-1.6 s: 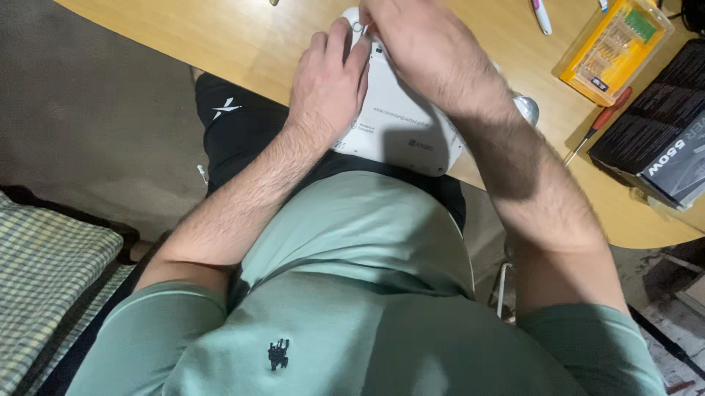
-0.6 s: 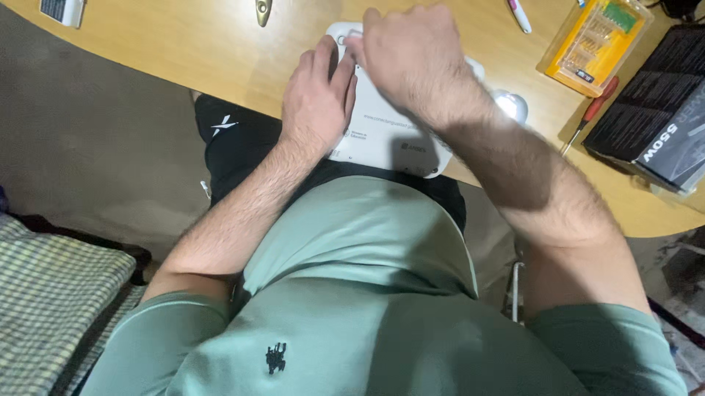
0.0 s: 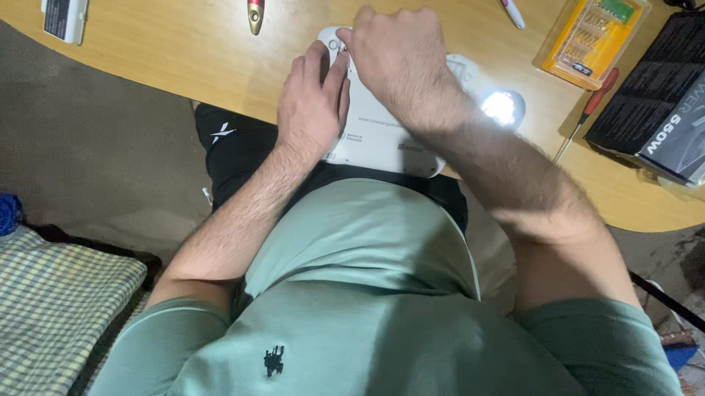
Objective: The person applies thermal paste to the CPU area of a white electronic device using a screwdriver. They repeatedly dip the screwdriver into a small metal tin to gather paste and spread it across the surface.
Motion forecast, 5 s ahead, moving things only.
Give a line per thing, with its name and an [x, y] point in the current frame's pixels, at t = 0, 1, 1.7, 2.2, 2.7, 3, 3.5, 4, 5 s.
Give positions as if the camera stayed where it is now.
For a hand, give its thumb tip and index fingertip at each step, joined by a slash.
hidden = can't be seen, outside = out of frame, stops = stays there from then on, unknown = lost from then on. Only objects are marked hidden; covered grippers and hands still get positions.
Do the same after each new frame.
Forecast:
orange-handled screwdriver: hidden hidden hidden hidden hidden [361, 40] [463, 160] [522, 158] [540, 144]
left hand: [345, 79]/[342, 52] [344, 80]/[343, 54] [343, 80]/[340, 57] [344, 79]/[341, 57] [346, 77]/[343, 56] [347, 80]/[346, 45] [343, 77]/[346, 53] [412, 114]/[421, 83] [443, 136]/[444, 88]
right hand: [341, 31]/[378, 40] [369, 46]/[358, 8] [364, 34]/[361, 36] [352, 37]/[361, 35] [347, 40]/[364, 33] [359, 40]/[369, 34] [465, 152]/[463, 155] [551, 155]/[534, 151] [527, 133]/[540, 136]

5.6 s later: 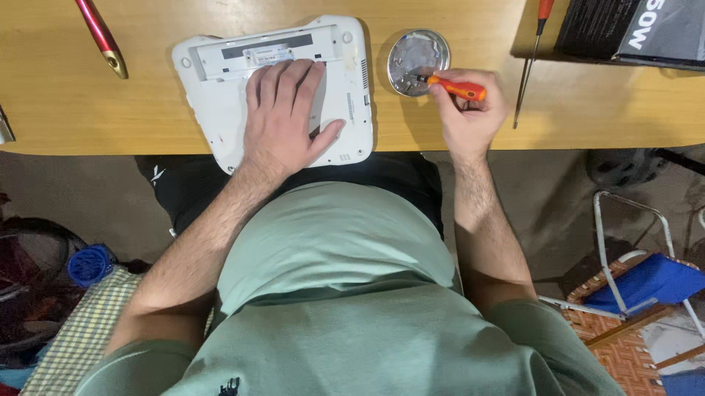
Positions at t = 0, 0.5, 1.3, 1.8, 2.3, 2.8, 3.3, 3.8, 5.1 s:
orange-handled screwdriver: [453, 86] [468, 83] [341, 53] [344, 41] [345, 45] [340, 49] [330, 47] [312, 45] [300, 48]
left hand: [343, 117]/[319, 66] [321, 113]/[307, 71] [288, 89]/[269, 67] [302, 67]/[292, 51] [296, 61]/[293, 63] [298, 63]/[292, 64] [297, 63]/[283, 61] [291, 69]/[279, 65] [286, 70]/[282, 62]
right hand: [432, 82]/[451, 77] [444, 77]/[462, 71] [326, 51]/[339, 45] [330, 37]/[346, 35] [331, 40]/[346, 38] [319, 50]/[335, 42] [309, 46]/[323, 39] [293, 46]/[303, 39] [296, 48]/[309, 45]

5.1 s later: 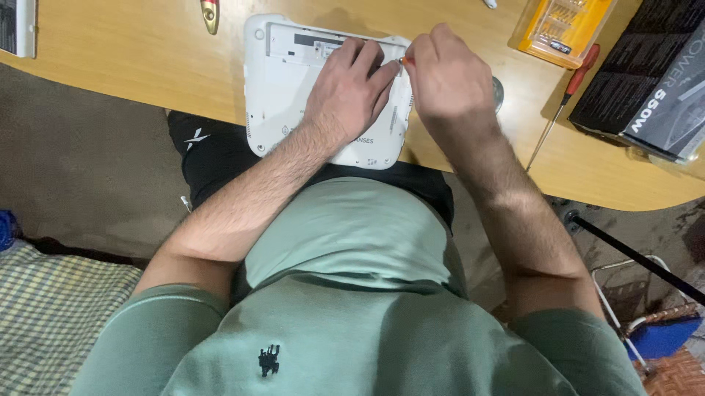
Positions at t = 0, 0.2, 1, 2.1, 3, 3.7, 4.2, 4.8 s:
right hand: [406, 60]/[418, 61] [404, 45]/[427, 55] [411, 57]/[433, 56] [410, 54]/[409, 48] [406, 33]/[445, 49] [402, 53]/[439, 54] [410, 51]/[444, 55] [412, 58]/[439, 44]

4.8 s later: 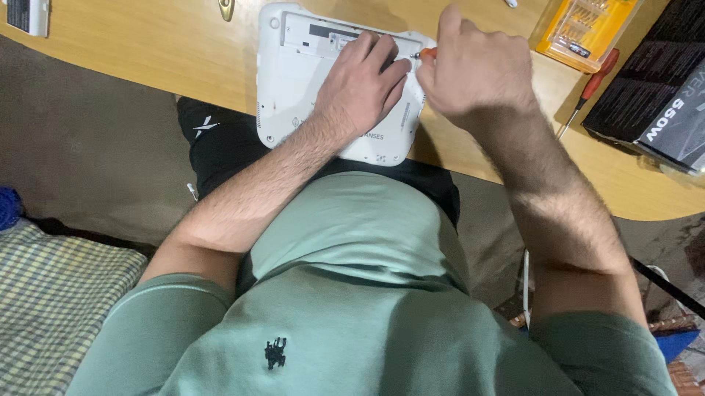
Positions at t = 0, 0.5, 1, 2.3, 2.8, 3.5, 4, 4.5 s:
orange-handled screwdriver: [430, 53] [423, 55] [426, 56] hidden [456, 151] [520, 128] [510, 128] [528, 124]
left hand: [404, 72]/[396, 72] [403, 71]/[397, 70] [404, 70]/[397, 71] [406, 72]/[410, 60] [405, 76]/[414, 53] [382, 129]/[366, 64] [386, 134]/[357, 67] [392, 131]/[360, 70]
right hand: [428, 53]/[457, 40] [423, 50]/[455, 45] [434, 42]/[460, 53] [425, 51]/[442, 48] [456, 142]/[451, 147] [512, 122]/[526, 123] [498, 120]/[513, 121] [525, 116]/[528, 121]

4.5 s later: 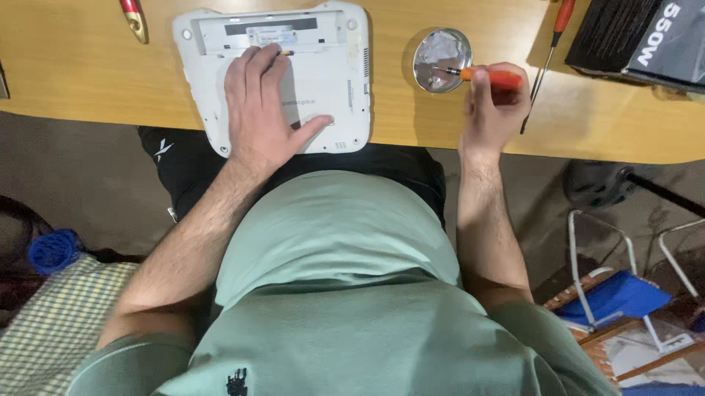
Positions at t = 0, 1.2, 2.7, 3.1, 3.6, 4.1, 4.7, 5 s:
orange-handled screwdriver: [485, 76] [338, 10] [323, 24] [304, 17] [294, 24] [299, 25] [306, 25] [305, 30]
left hand: [333, 117]/[283, 60] [318, 85]/[291, 49] [319, 81]/[290, 38] [318, 78]/[292, 39] [317, 77]/[290, 38] [315, 80]/[289, 41] stops
right hand: [478, 68]/[486, 73] [321, 5]/[338, 4] [305, 27]/[311, 17] [295, 38]/[295, 20] [302, 27]/[296, 19] [295, 20]/[345, 15] [308, 22]/outside [317, 24]/outside

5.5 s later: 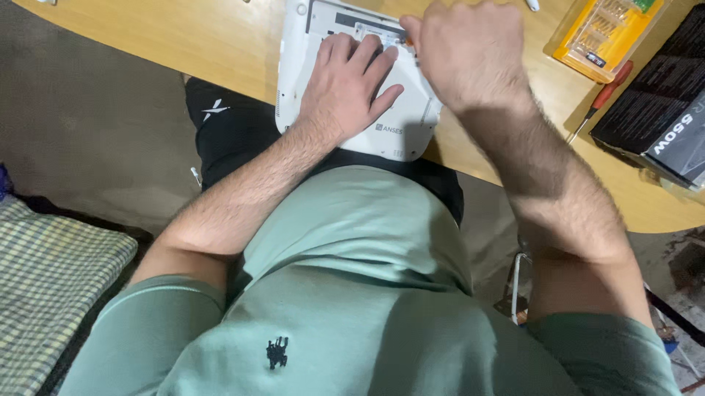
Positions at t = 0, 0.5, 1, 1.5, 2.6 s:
left hand: [400, 87]/[390, 51] [400, 86]/[390, 50] [401, 88]/[391, 49] [397, 91]/[395, 72] [394, 93]/[392, 73]
right hand: [403, 21]/[443, 40] [431, 40]/[441, 3] [411, 41]/[446, 27] [412, 23]/[443, 34] [430, 41]/[439, 25]

